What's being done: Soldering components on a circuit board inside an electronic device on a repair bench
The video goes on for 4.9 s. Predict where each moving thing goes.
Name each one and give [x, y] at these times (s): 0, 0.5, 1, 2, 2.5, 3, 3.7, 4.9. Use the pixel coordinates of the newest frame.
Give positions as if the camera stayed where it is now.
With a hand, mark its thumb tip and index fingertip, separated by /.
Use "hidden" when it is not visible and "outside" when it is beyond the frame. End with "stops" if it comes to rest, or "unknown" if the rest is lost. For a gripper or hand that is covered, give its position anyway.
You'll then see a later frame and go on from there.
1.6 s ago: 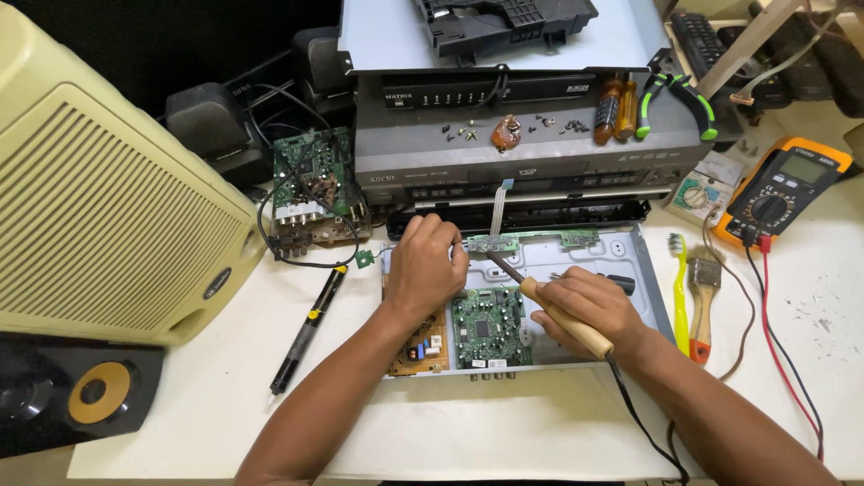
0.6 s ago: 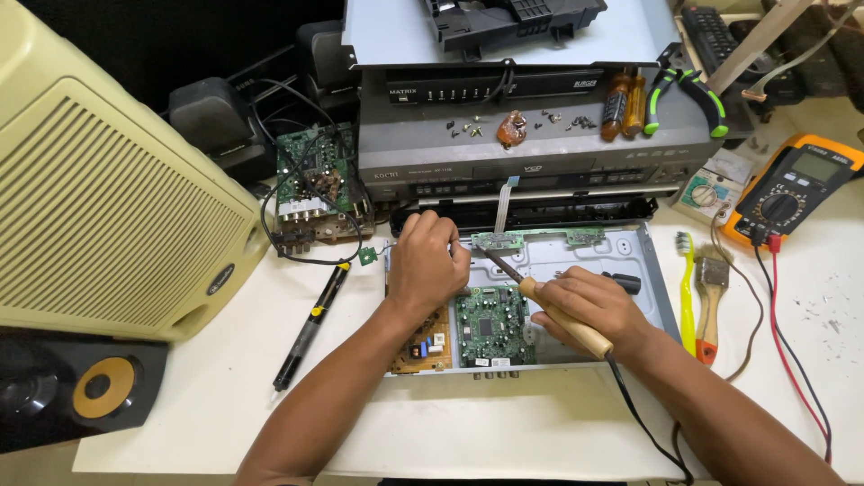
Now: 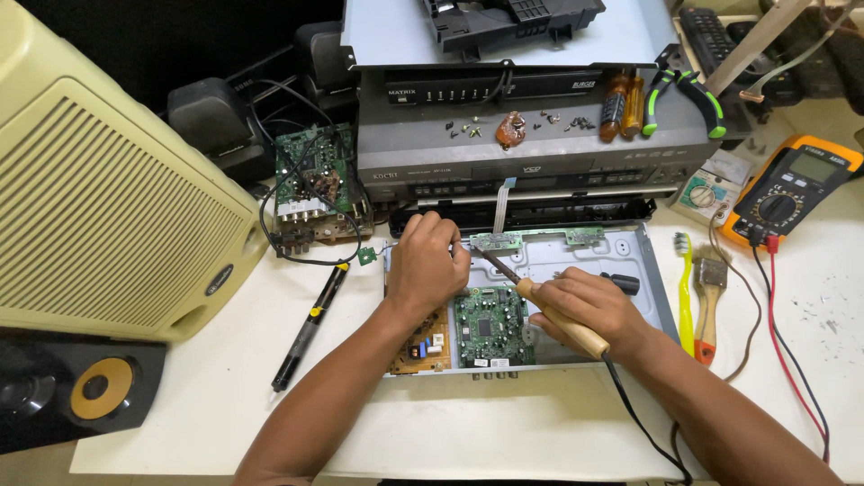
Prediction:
wooden-handled soldering iron: [548, 305] [548, 306] [555, 306] [551, 306] [551, 307] [570, 300] [563, 305] [563, 305]
left hand: [456, 249]/[450, 248] [457, 248]/[452, 247] [458, 248]/[455, 246] [458, 247]/[458, 246] [459, 247]/[459, 246] [467, 241]/[466, 238] [473, 243]/[472, 242] [473, 242]/[474, 242]
right hand: [530, 313]/[530, 292] [528, 313]/[529, 293] [535, 311]/[536, 294] [530, 312]/[531, 292] [530, 312]/[531, 292] [549, 301]/[553, 288] [544, 304]/[547, 292] [543, 306]/[544, 293]

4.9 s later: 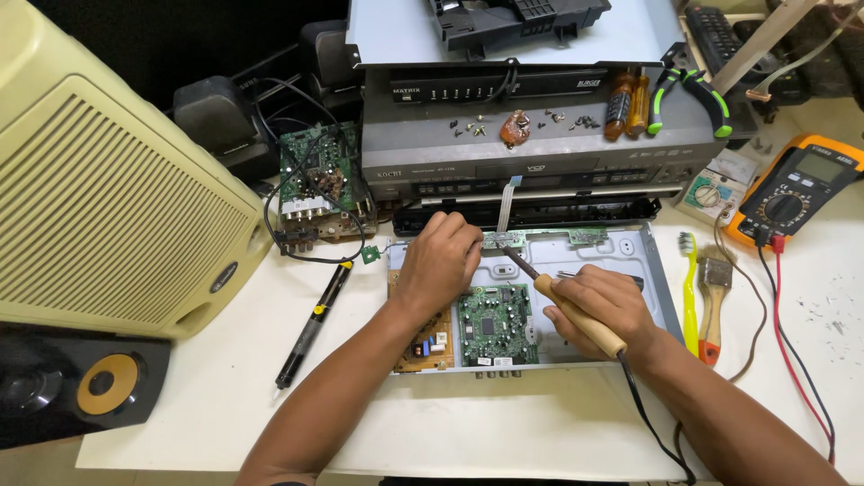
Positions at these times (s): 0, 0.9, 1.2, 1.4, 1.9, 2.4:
blue solder wire spool: hidden hidden hidden hidden [455, 242] [435, 223]
left hand: [477, 241]/[477, 240] [480, 243]/[479, 242] [479, 244]/[478, 243] [477, 242]/[475, 241] [466, 232]/[467, 221] [453, 233]/[438, 198]

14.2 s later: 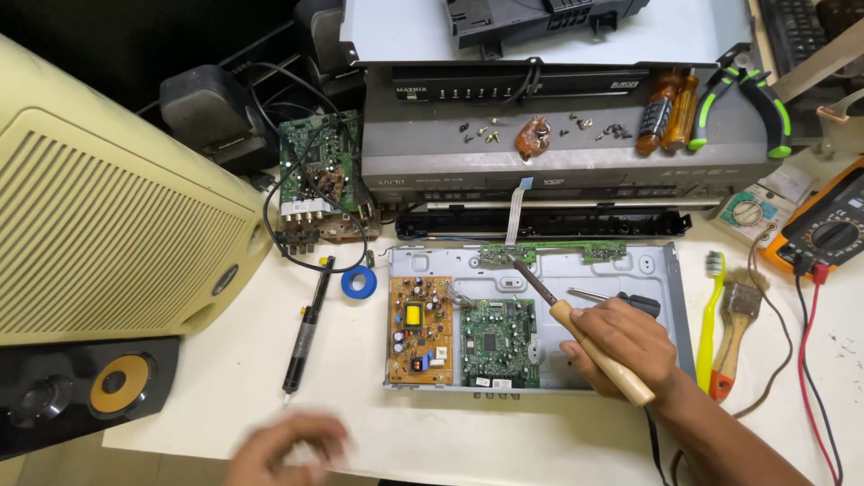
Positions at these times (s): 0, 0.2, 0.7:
left hand: [313, 414]/[320, 390] [318, 351]/[277, 325] [299, 356]/[300, 342]

